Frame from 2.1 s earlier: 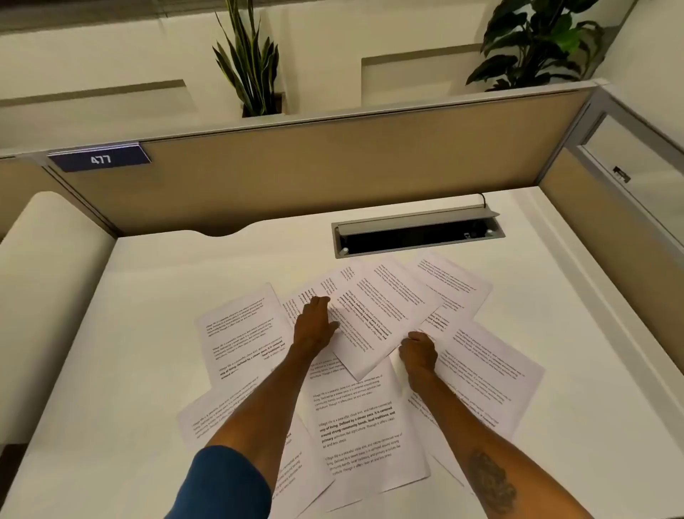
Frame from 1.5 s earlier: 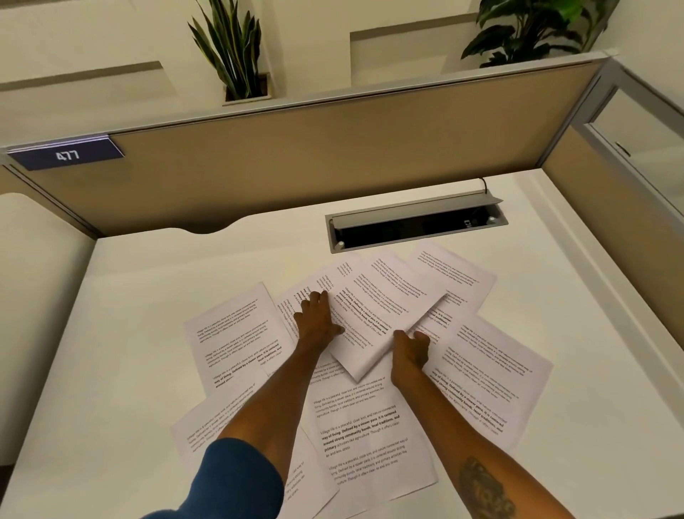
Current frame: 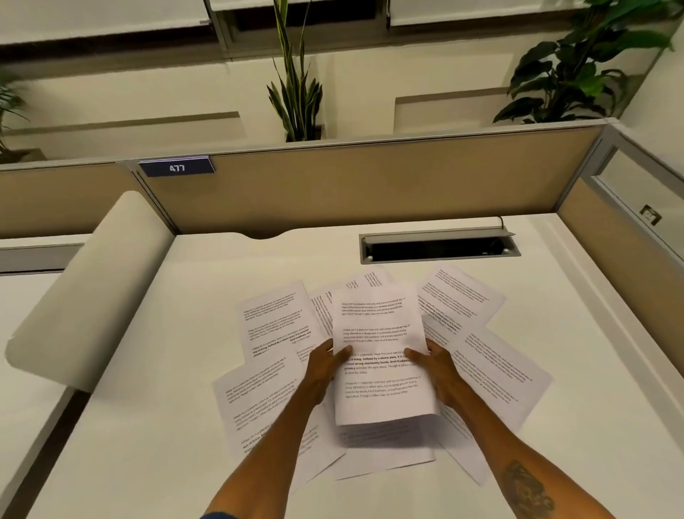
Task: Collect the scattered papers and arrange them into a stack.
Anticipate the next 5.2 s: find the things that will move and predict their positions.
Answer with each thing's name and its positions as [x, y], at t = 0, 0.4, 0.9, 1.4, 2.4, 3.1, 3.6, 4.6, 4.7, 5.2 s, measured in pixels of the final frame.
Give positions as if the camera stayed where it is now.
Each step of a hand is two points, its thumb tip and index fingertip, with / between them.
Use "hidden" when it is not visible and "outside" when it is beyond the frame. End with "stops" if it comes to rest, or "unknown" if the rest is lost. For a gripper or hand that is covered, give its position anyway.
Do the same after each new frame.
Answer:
printed paper sheet: [381, 354] [382, 361] [362, 352] [347, 350] [348, 347] [376, 333] [363, 329] [355, 333] [361, 335] [383, 338]
printed paper sheet: [273, 412] [275, 423] [281, 423] [281, 423] [355, 416] hidden hidden hidden hidden hidden
printed paper sheet: [278, 324] [278, 324] [278, 324] [278, 324] [278, 324] [283, 339] [269, 327] hidden hidden hidden
left hand: [349, 346]/[348, 343] [274, 385]/[254, 378] [269, 410]/[229, 423] [255, 409]/[242, 407] [286, 330]/[295, 331] [279, 342]/[245, 336] [239, 322]/[241, 325] [327, 328]/[330, 325] [335, 335]/[335, 329] [359, 337]/[359, 334]
right hand: [405, 354]/[406, 341] [405, 360]/[405, 345] [384, 347]/[383, 337] [369, 346]/[368, 334] [372, 339]/[372, 327] [400, 325]/[401, 314] [385, 316]/[382, 309] [384, 326]/[386, 313] [389, 327]/[392, 315] [446, 347]/[455, 338]

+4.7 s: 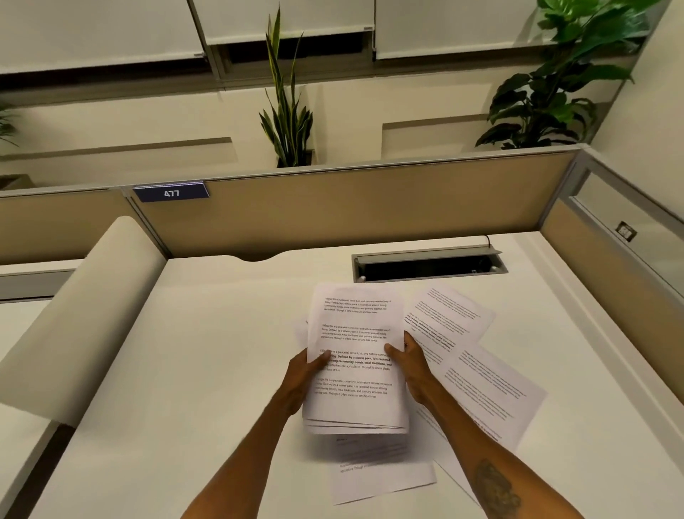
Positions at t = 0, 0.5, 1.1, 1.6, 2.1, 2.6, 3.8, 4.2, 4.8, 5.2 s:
printed paper sheet: [357, 355] [379, 358] [378, 359] [373, 349] [376, 332] [359, 345] [318, 362] [333, 347] [338, 337] [339, 349]
printed paper sheet: [484, 405] [484, 405] [474, 411] [475, 385] [445, 345] hidden hidden hidden hidden hidden
printed paper sheet: [379, 462] [379, 462] [379, 462] [379, 462] [379, 462] [379, 462] [392, 417] [393, 351] hidden hidden
left hand: [331, 356]/[332, 351] [356, 357]/[355, 355] [355, 359]/[354, 356] [349, 350]/[351, 348] [352, 333]/[352, 328] [333, 343]/[331, 332] [289, 363]/[288, 351] [305, 348]/[301, 337] [310, 342]/[310, 333] [314, 354]/[313, 344]
right hand: [385, 346]/[387, 334] [442, 365]/[450, 356] [475, 424]/[519, 421] [505, 402]/[511, 395] [443, 340]/[439, 336] [398, 334]/[383, 337] [405, 398]/[404, 388] [391, 351]/[391, 337] [363, 340]/[365, 328] [361, 348]/[363, 336]

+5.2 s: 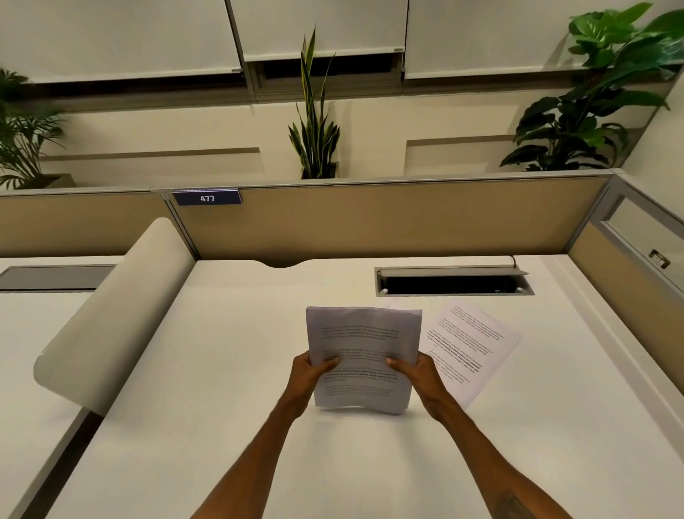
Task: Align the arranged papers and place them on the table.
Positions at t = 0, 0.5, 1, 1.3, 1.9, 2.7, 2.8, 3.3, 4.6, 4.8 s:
printed paper sheet: [363, 358] [363, 359] [375, 348] [378, 346] [377, 351] [393, 349] [397, 349] [385, 349] [321, 344] [309, 346]
printed paper sheet: [466, 349] [466, 349] [466, 349] [466, 348] [463, 350] [480, 345] [470, 342] hidden hidden hidden
printed paper sheet: [329, 333] [329, 333] [329, 333] [329, 333] [329, 333] [329, 333] [329, 333] hidden [380, 337] [376, 338]
left hand: [339, 361]/[338, 352] [344, 365]/[345, 360] [357, 346]/[358, 345] [360, 342]/[360, 342] [360, 347]/[360, 348] [374, 348]/[373, 346] [377, 348]/[375, 344] [364, 347]/[361, 340] [305, 350]/[306, 347] [293, 352]/[294, 349]
right hand: [386, 360]/[388, 347] [392, 365]/[392, 353] [438, 355]/[442, 354] [468, 380]/[496, 385] [474, 378]/[492, 375] [501, 382]/[499, 370] [483, 376]/[478, 365] [427, 363]/[412, 358] [402, 347]/[417, 339] [409, 352]/[434, 351]

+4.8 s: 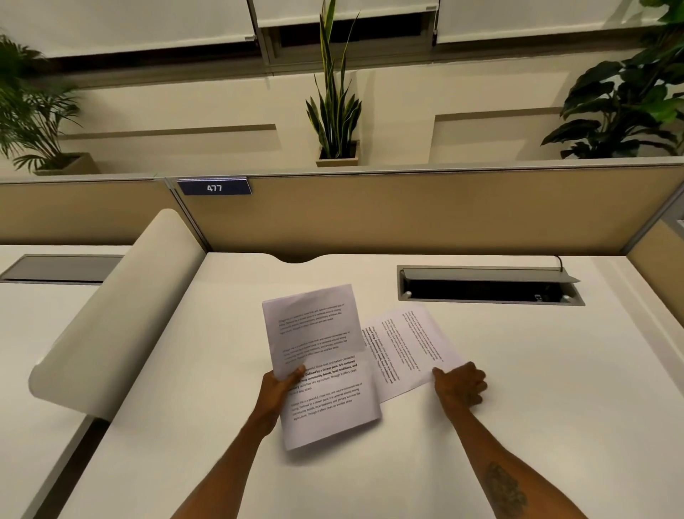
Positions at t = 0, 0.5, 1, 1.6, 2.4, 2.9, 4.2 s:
printed paper sheet: [322, 364] [315, 365] [331, 366] [357, 361] [379, 372] [389, 386] [385, 369]
printed paper sheet: [398, 352] [398, 354] [420, 361] [428, 360] hidden hidden hidden
left hand: [304, 371]/[305, 366] [299, 372]/[300, 367] [314, 371]/[314, 365] [340, 367]/[340, 361] [353, 376]/[349, 362] [361, 382]/[360, 375] [363, 370]/[364, 361]
right hand: [435, 373]/[465, 373] [400, 376]/[445, 360] [431, 380]/[455, 369] [434, 349]/[429, 340] [414, 370]/[410, 356] [422, 370]/[419, 362] [422, 377]/[421, 367]

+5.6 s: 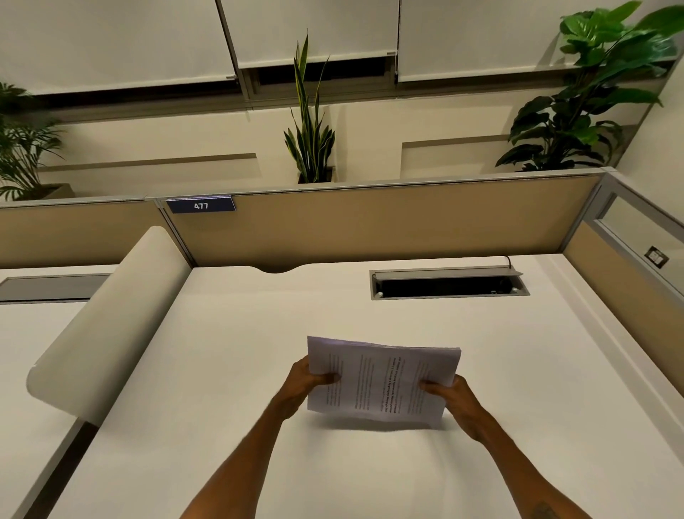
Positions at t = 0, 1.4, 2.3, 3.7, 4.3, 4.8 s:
printed paper sheet: [379, 382] [379, 370] [398, 350] [372, 362] [366, 353] [367, 385]
left hand: [339, 380]/[334, 362] [338, 379]/[337, 365] [331, 341]/[338, 343] [347, 375]/[349, 363] [342, 377]/[343, 370] [347, 401]/[342, 396]
right hand: [420, 385]/[417, 375] [420, 373]/[420, 360] [422, 382]/[425, 368] [400, 380]/[398, 369] [401, 384]/[400, 374] [399, 412]/[399, 403]

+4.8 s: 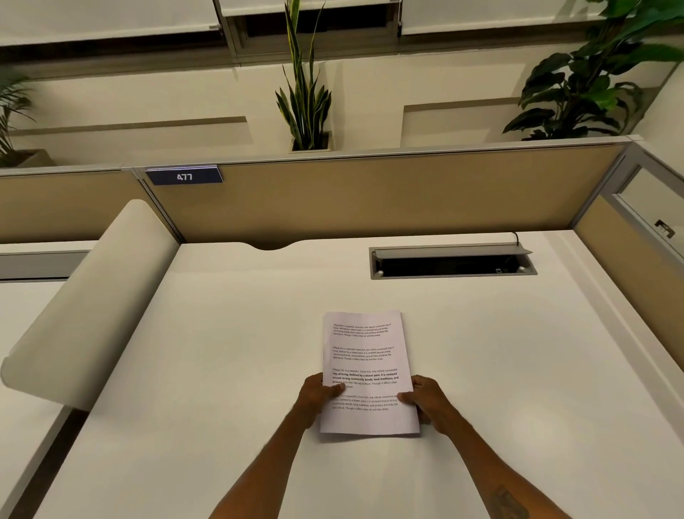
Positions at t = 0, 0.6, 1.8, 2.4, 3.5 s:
printed paper sheet: [368, 371] [366, 373] [335, 286] [335, 275] [336, 270]
left hand: [346, 389]/[342, 382] [320, 385]/[325, 385] [297, 291]/[297, 291] [299, 278]/[301, 277] [301, 275]/[303, 278]
right hand: [400, 399]/[401, 389] [412, 392]/[406, 384] [373, 297]/[369, 294] [370, 286]/[368, 281] [370, 279]/[371, 277]

